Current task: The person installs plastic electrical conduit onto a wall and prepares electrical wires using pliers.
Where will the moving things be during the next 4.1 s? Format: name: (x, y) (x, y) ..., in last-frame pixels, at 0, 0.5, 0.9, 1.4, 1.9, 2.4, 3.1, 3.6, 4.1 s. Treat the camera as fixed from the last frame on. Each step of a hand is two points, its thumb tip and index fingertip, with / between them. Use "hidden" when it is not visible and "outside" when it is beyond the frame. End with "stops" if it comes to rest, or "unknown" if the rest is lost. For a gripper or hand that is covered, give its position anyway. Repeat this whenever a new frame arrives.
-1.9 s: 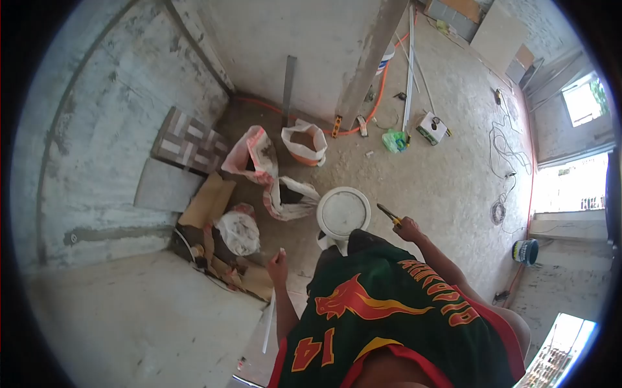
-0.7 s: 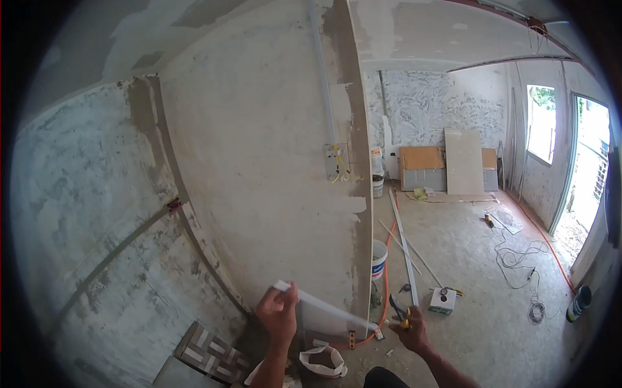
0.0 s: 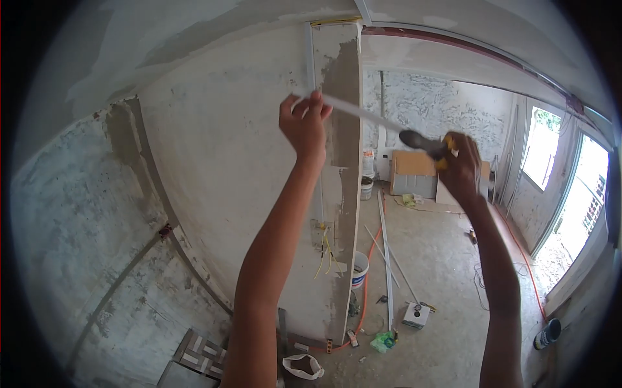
yellow-handled cutting pliers: (432, 147) (432, 38) (432, 24) (426, 23) (433, 23) (413, 22) (390, 19) (386, 16) (381, 11)
white plastic conduit strip: (384, 122) (386, 32) (390, 25) (383, 25) (382, 22) (375, 21) (365, 27) (360, 26) (366, 37)
left hand: (318, 92)/(302, 93) (332, 30)/(308, 25) (337, 27)/(320, 22) (341, 29)/(325, 23) (340, 32)/(330, 22) (342, 30)/(329, 21) (342, 34)/(319, 26) (340, 34)/(319, 23) (330, 37)/(319, 29)
right hand: (439, 152)/(440, 146) (449, 53)/(440, 38) (448, 33)/(441, 20) (437, 34)/(434, 21) (441, 32)/(437, 19) (423, 29)/(417, 17) (396, 26)/(392, 16) (381, 25)/(390, 14) (369, 25)/(378, 9)

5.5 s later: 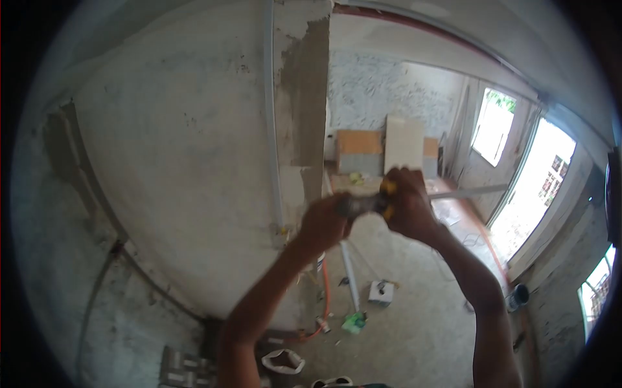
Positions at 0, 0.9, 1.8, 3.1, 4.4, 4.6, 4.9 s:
yellow-handled cutting pliers: (374, 204) (383, 358) (379, 373) (381, 360) (372, 353) stops
white plastic conduit strip: (432, 197) (396, 300) (399, 308) (403, 312) (392, 302) (393, 304) (395, 307)
left hand: (355, 217)/(355, 203) (357, 330)/(358, 334) (357, 337)/(357, 343) (361, 339)/(361, 342) (352, 331)/(352, 337) stops
right hand: (381, 207)/(382, 199) (386, 375)/(380, 369) (379, 382)/(385, 378) (382, 374)/(376, 367) (371, 366)/(368, 363) (370, 366)/(369, 364) (368, 368)/(370, 373)

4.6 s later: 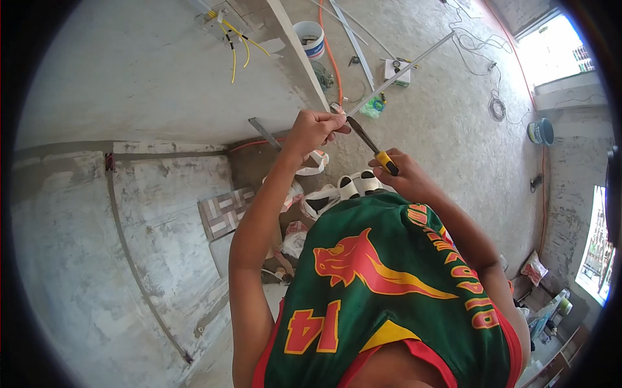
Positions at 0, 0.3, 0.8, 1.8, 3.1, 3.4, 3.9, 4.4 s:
yellow-handled cutting pliers: (376, 150) (377, 153) (419, 136) (413, 181) (406, 173) (409, 170) (409, 171) (420, 172)
white plastic conduit strip: (399, 73) (404, 79) (407, 130) (378, 145) (386, 140) (386, 135) (390, 136) (390, 115)
left hand: (344, 117)/(345, 124) (347, 120)/(348, 127) (355, 138)/(358, 138) (381, 152)/(386, 140) (379, 143)/(398, 130) (373, 146)/(401, 129) (375, 141)/(404, 127) (389, 135)/(393, 127)
right hand: (374, 172)/(374, 167) (373, 173)/(379, 179) (407, 158)/(409, 139) (411, 212)/(403, 189) (402, 195)/(396, 192) (406, 190)/(401, 192) (407, 188)/(400, 205) (408, 187)/(410, 183)

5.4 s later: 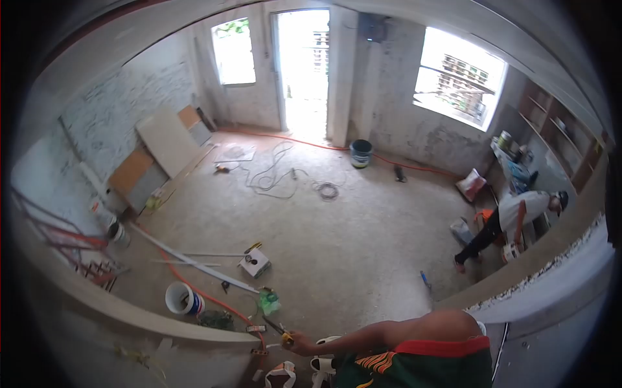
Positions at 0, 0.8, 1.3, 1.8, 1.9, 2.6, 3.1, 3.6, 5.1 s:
yellow-handled cutting pliers: (281, 332) (312, 363) (256, 334) (257, 346) (256, 348) (257, 324) (260, 350) (254, 351) (249, 351)
white plastic conduit strip: hidden (275, 384) (225, 363) (231, 371) (232, 373) (230, 368) (228, 365) (224, 370) (219, 369)
left hand: (274, 348)/(275, 342) (260, 373)/(263, 370) (224, 365)/(219, 359) (230, 374)/(230, 370) (232, 376)/(232, 372) (231, 371)/(234, 365) (229, 367)/(228, 356) (226, 374)/(226, 362) (219, 370)/(218, 365)
right hand: (282, 345)/(285, 339) (321, 369)/(322, 364) (274, 341)/(262, 342) (273, 347)/(256, 348) (274, 345)/(253, 348) (275, 329)/(265, 327) (281, 350)/(261, 350) (276, 349)/(254, 350) (270, 355)/(251, 352)

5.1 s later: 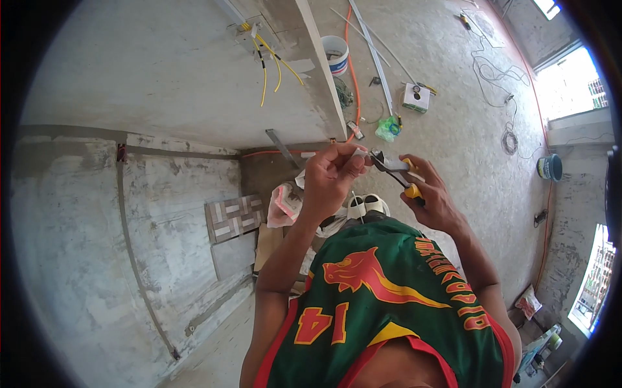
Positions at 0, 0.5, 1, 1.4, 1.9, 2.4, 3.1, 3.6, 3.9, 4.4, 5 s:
yellow-handled cutting pliers: (397, 170) (395, 180) (395, 186) (396, 180) (399, 185) (401, 185) (404, 189) (403, 186) (402, 190) (398, 202) (402, 198)
white plastic conduit strip: (359, 154) (359, 174) (358, 178) (353, 176) (354, 180) (356, 181) (362, 176) (343, 169) (350, 176) (359, 184) (363, 180)
left hand: (360, 157)/(363, 149) (357, 176)/(358, 175) (359, 182)/(358, 180) (359, 181)/(356, 174) (363, 187)/(359, 176) (366, 185)/(362, 176) (365, 182)/(366, 173) (343, 172)/(354, 164) (346, 180)/(350, 179) (357, 189)/(358, 186) (361, 184)/(360, 182)
right hand: (405, 197)/(398, 175) (413, 206)/(400, 182) (415, 210)/(403, 190) (419, 202)/(405, 183) (428, 205)/(412, 184) (427, 206)/(413, 182) (412, 217)/(409, 204) (400, 212)/(395, 207) (403, 220)/(398, 216) (404, 230)/(394, 219) (406, 229)/(396, 219)

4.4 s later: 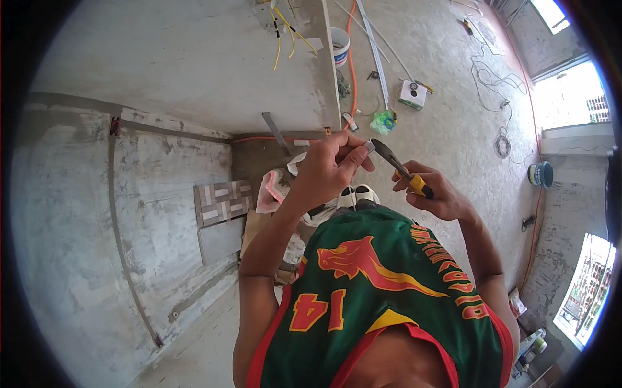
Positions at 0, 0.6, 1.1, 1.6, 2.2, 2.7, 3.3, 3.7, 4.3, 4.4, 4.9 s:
yellow-handled cutting pliers: (403, 172) (406, 169) (404, 159) (396, 148) (391, 149) (402, 133) (381, 90) (416, 95) (440, 150) stops
white plastic conduit strip: (368, 147) (372, 144) (366, 128) (366, 123) (359, 124) (342, 135) (352, 138) outside hidden hidden hidden
left hand: (366, 151)/(366, 151) (370, 146)/(369, 147) (365, 132)/(364, 126) (363, 131)/(364, 116) (354, 132)/(359, 115) (325, 109)/(358, 111) (349, 134)/(354, 141) outside unknown
right hand: (409, 200)/(399, 189) (410, 199)/(401, 189) (408, 185)/(401, 169) (404, 181)/(409, 169) (399, 182)/(402, 168) (392, 151)/(391, 143) (366, 125)/(368, 105) (402, 114)/(406, 110) (427, 165)/(431, 166) stops

